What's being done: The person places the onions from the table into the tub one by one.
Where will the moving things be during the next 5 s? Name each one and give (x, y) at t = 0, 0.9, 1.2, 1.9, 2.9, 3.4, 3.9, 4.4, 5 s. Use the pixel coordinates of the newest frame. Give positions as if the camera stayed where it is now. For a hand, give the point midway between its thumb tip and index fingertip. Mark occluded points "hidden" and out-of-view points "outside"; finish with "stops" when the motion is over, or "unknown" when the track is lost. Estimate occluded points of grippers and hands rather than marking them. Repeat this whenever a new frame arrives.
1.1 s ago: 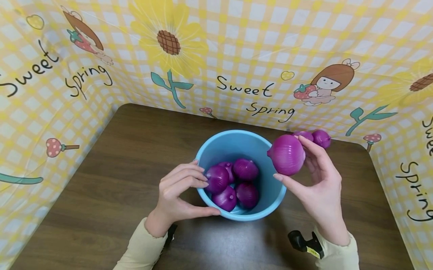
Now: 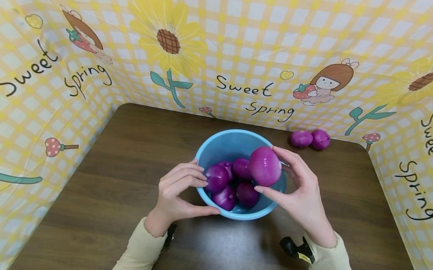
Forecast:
purple onion: (265, 166) (255, 176) (239, 201) stops
right hand: (258, 169) (247, 178) (245, 179) (248, 177) (265, 168) (273, 164) (283, 159) (292, 156) (299, 142)

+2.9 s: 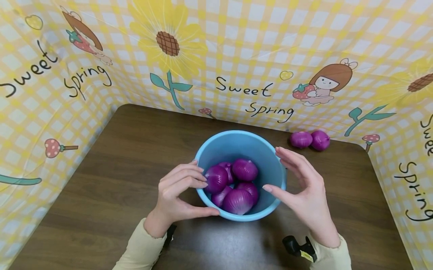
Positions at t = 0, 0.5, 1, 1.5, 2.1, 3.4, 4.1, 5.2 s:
right hand: (264, 169) (273, 164) (283, 159) (291, 157) (299, 143) (299, 134) (297, 134) (290, 135)

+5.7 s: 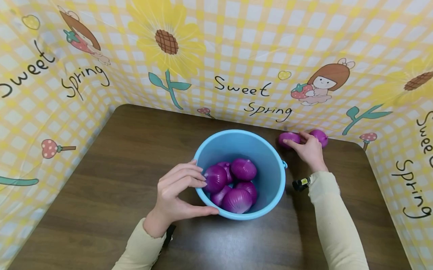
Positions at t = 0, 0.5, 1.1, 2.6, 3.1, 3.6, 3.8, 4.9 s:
purple onion: (290, 140) (291, 139) (290, 139) (293, 130) (292, 128) (290, 127) (291, 127) (287, 130)
right hand: (285, 135) (284, 135) (283, 135) (289, 126) (289, 125) (287, 125) (288, 126) (284, 130)

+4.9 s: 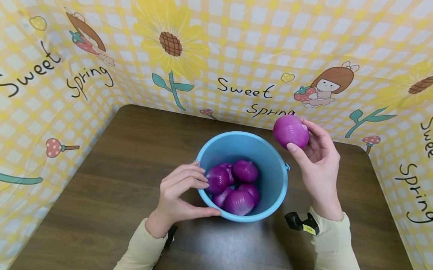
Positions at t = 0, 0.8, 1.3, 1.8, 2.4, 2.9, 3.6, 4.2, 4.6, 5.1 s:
purple onion: (291, 132) (275, 136) (263, 141) (256, 143) (230, 156) stops
right hand: (288, 132) (272, 137) (260, 140) (252, 141) (256, 141) (262, 140) (272, 141) (284, 142) (296, 142) (314, 144)

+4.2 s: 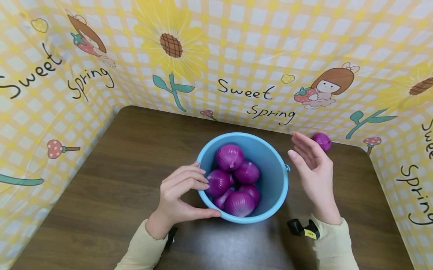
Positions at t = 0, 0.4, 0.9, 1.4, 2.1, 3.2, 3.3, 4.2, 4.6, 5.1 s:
right hand: (285, 143) (297, 142) (315, 145) (325, 144) (323, 141) (311, 137) (312, 137) (312, 138) stops

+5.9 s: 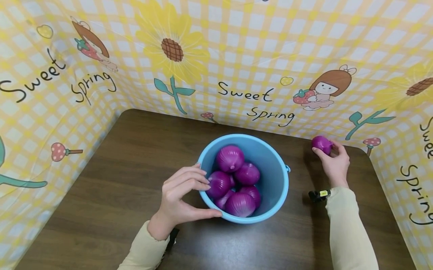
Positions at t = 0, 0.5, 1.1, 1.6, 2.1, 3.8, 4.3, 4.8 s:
purple onion: (321, 146) (317, 144) (314, 143) (312, 142) (311, 140) (307, 135) stops
right hand: (314, 143) (310, 143) (308, 141) (305, 139) (304, 137) (302, 134) (301, 137) (300, 138)

